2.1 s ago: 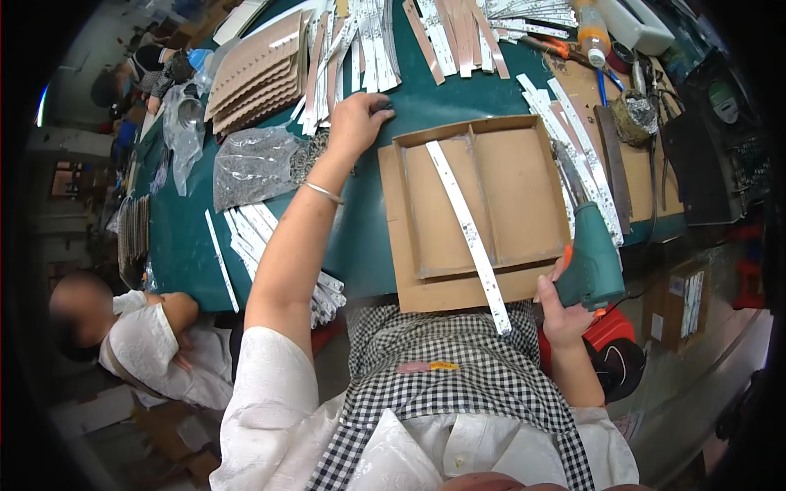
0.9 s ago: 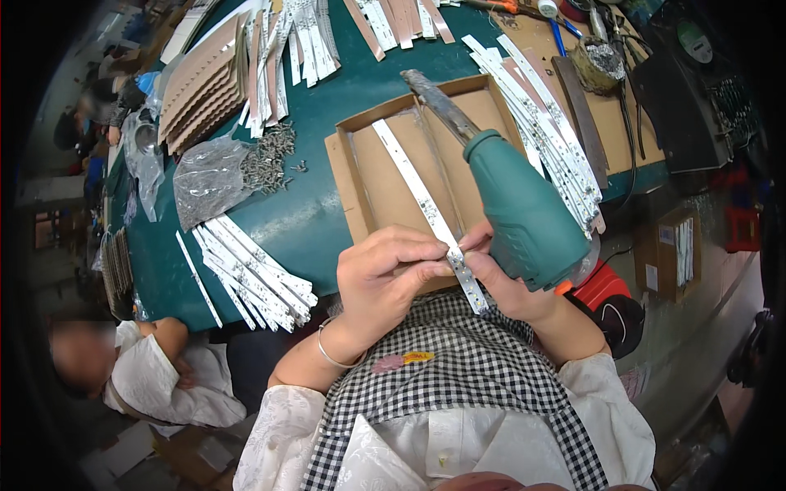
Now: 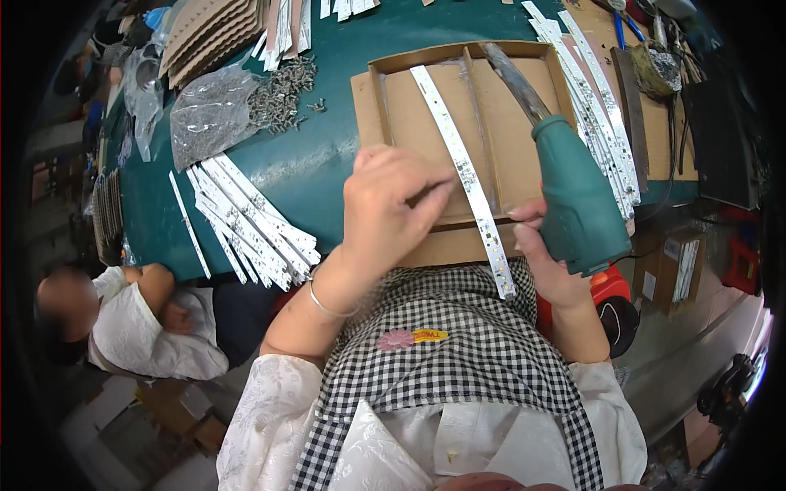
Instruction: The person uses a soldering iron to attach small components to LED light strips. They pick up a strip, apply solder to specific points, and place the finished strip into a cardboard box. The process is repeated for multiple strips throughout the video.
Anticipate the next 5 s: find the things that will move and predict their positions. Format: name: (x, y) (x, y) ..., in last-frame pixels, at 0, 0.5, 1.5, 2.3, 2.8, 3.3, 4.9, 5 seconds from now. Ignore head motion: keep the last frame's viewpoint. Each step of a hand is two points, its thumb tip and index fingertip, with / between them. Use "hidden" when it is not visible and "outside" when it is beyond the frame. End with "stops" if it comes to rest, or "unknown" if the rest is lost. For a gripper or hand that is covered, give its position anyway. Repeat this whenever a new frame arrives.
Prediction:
green soldering gun: (569, 172) (547, 218) (543, 190) (602, 212) (592, 224) (589, 204) (604, 225) (604, 225)
small electronic component: (471, 193) (456, 163) (459, 163) (463, 162) stops
left hand: (441, 184)/(445, 177) (441, 168)/(449, 161) (444, 168)/(449, 164) (452, 166)/(454, 163) (452, 167)/(454, 166) (451, 167)/(453, 167) (457, 170)/(461, 161) (458, 170)/(461, 161)
right hand: (510, 233)/(527, 193) (505, 265)/(512, 237) (498, 249)/(511, 215) (552, 275)/(575, 210) (540, 286)/(561, 234) (515, 260)/(551, 204) (565, 294)/(572, 232) (565, 293)/(572, 232)

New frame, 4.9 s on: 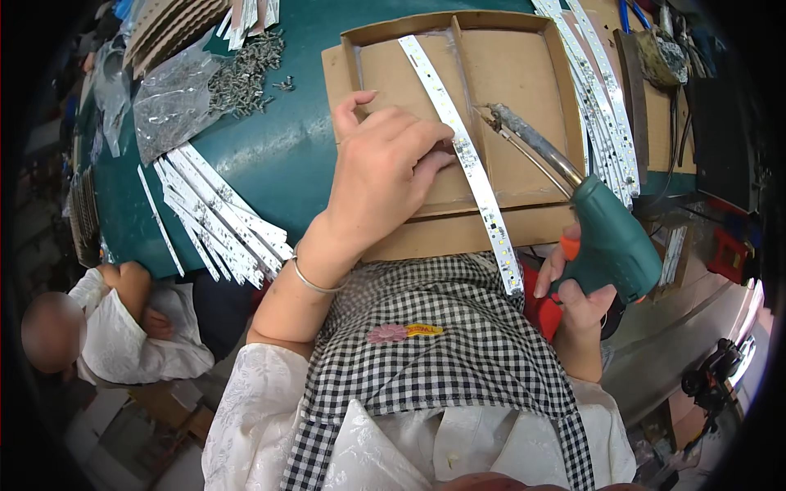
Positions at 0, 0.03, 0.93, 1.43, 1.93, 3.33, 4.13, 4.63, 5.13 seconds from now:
green soldering gun: (602, 218) (602, 219) (592, 226) (596, 223) (599, 222) (624, 219) (634, 218) (614, 225) (610, 223)
right hand: (559, 291)/(566, 223) (559, 290)/(567, 223) (564, 296)/(572, 234) (567, 292)/(579, 228) (569, 290)/(582, 222) (589, 292)/(603, 221) (589, 294)/(612, 217) (558, 294)/(582, 216) (553, 287)/(573, 211)

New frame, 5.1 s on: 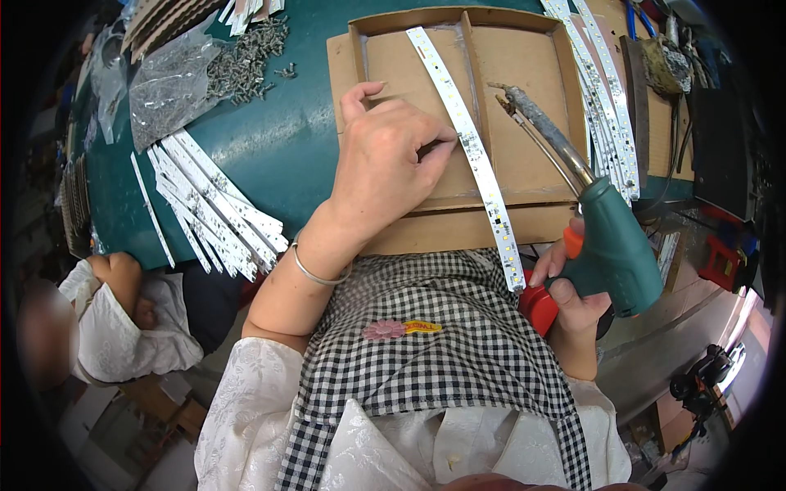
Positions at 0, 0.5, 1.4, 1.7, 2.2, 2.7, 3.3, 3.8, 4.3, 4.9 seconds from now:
green soldering gun: (610, 223) (624, 223) (678, 178) (674, 156) (682, 156) (720, 277) (591, 222) (619, 196) (597, 142) (529, 89)
white LED strip: (476, 156) (476, 156) (385, 158) (199, 202) (207, 195) hidden hidden hidden hidden hidden
white LED strip: hidden hidden hidden hidden hidden (613, 131) (443, 156) stops
small electronic component: hidden hidden hidden hidden hidden hidden hidden hidden (406, 150) (461, 161)
left hand: (446, 140)/(448, 142) (438, 142)/(444, 135) (415, 312)/(456, 276) (279, 282)/(289, 257) (266, 245)/(280, 211) (292, 76)/(292, 69) (299, 92)/(306, 79) (304, 99)/(306, 86) (389, 159)/(381, 139) (443, 169)/(445, 159)
right hand: (553, 286)/(574, 210) (571, 280)/(597, 209) (638, 188)/(675, 184) (637, 171)/(659, 173) (640, 172)/(662, 166) (632, 270)/(694, 245) (506, 262)/(546, 217) (535, 237)/(586, 183) (518, 202)/(540, 161) (481, 166)/(490, 139)

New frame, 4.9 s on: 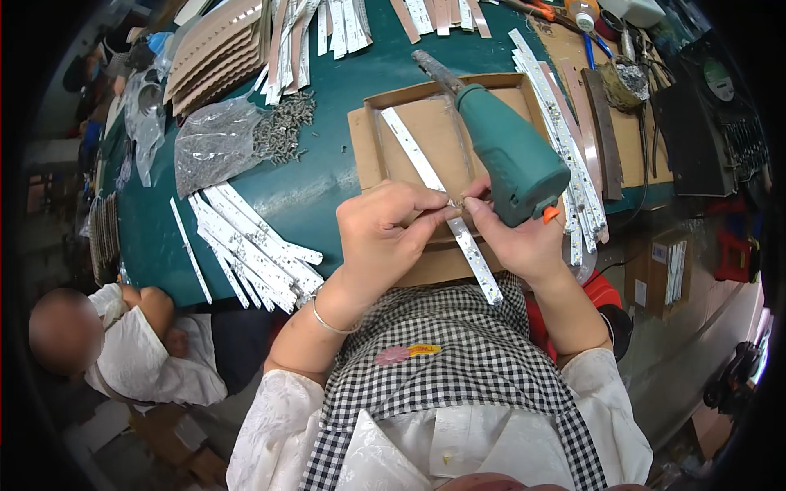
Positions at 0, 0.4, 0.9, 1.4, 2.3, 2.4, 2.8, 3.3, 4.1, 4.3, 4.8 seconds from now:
green soldering gun: (500, 139) (497, 133) (508, 124) (523, 127) (558, 135) (560, 135) (566, 149) (547, 160) (525, 173) (546, 178) (537, 236)
small electronic component: (456, 203) (459, 197) (457, 195) (467, 194) (494, 193) (493, 195) (490, 212) (480, 218) (463, 224) (421, 190) (430, 190)
left hand: (443, 210)/(443, 202) (443, 205)/(443, 196) (455, 203)/(449, 173) (462, 205)/(458, 184) (416, 194)/(422, 187) (424, 197)/(432, 187) (484, 222)/(484, 201) (465, 222)/(454, 175) (450, 225)/(450, 216) (415, 200)/(416, 189) (421, 197)/(422, 191)
right hand: (472, 205)/(475, 183) (468, 197)/(475, 167) (467, 188)/(482, 153) (478, 193)/(490, 173) (496, 198)/(525, 145) (495, 201)/(522, 151) (492, 217)/(528, 161) (491, 220)/(503, 181) (481, 227)/(489, 204) (492, 236)/(501, 205) (497, 277)/(501, 251)

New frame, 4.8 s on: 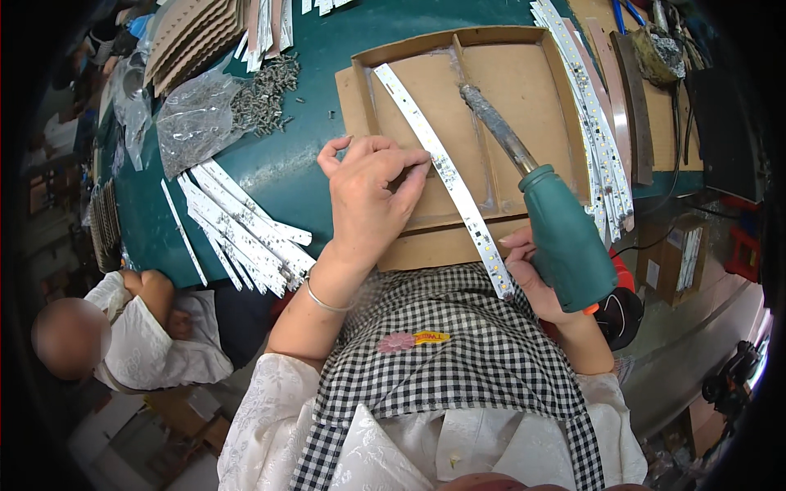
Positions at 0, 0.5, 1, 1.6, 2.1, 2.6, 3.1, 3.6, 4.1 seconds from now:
green soldering gun: (556, 218) (553, 194) (559, 192) (591, 226) (587, 222) (594, 219) (613, 219) (676, 234) (714, 319)
left hand: (423, 167)/(423, 160) (424, 170)/(428, 162) (425, 172)/(426, 163) (430, 169)/(428, 169) (429, 171)/(430, 164) (429, 170)/(430, 163) (431, 169)/(429, 167) (430, 170)/(430, 163) (451, 255)/(480, 230)
right hand: (509, 261)/(514, 233) (497, 255)/(514, 204) (506, 256)/(530, 193) (557, 302)/(575, 233) (558, 290)/(570, 238) (559, 287)/(571, 230) (576, 287)/(591, 222) (618, 304)/(635, 223) (649, 291)/(693, 277)

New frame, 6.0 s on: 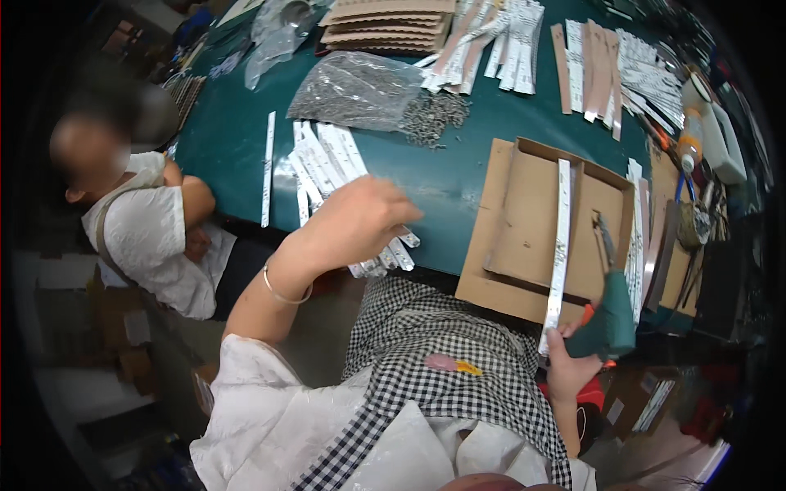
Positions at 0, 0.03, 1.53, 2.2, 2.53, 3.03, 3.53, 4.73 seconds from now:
green soldering gun: (613, 304) (607, 306) (588, 302) (594, 298) (592, 297) (595, 299) (620, 320) (620, 333)
left hand: (399, 229)/(413, 217) (411, 222)/(422, 211) (537, 246)/(545, 240) (535, 248)/(544, 241) (534, 244)/(544, 240) (537, 248)/(544, 241) stops
right hand: (553, 337)/(597, 307) (548, 337)/(592, 307) (541, 327)/(559, 308) (540, 324)/(564, 310) (540, 323)/(560, 313) (540, 325)/(568, 300) (566, 345)/(596, 311) (582, 369)/(605, 334)

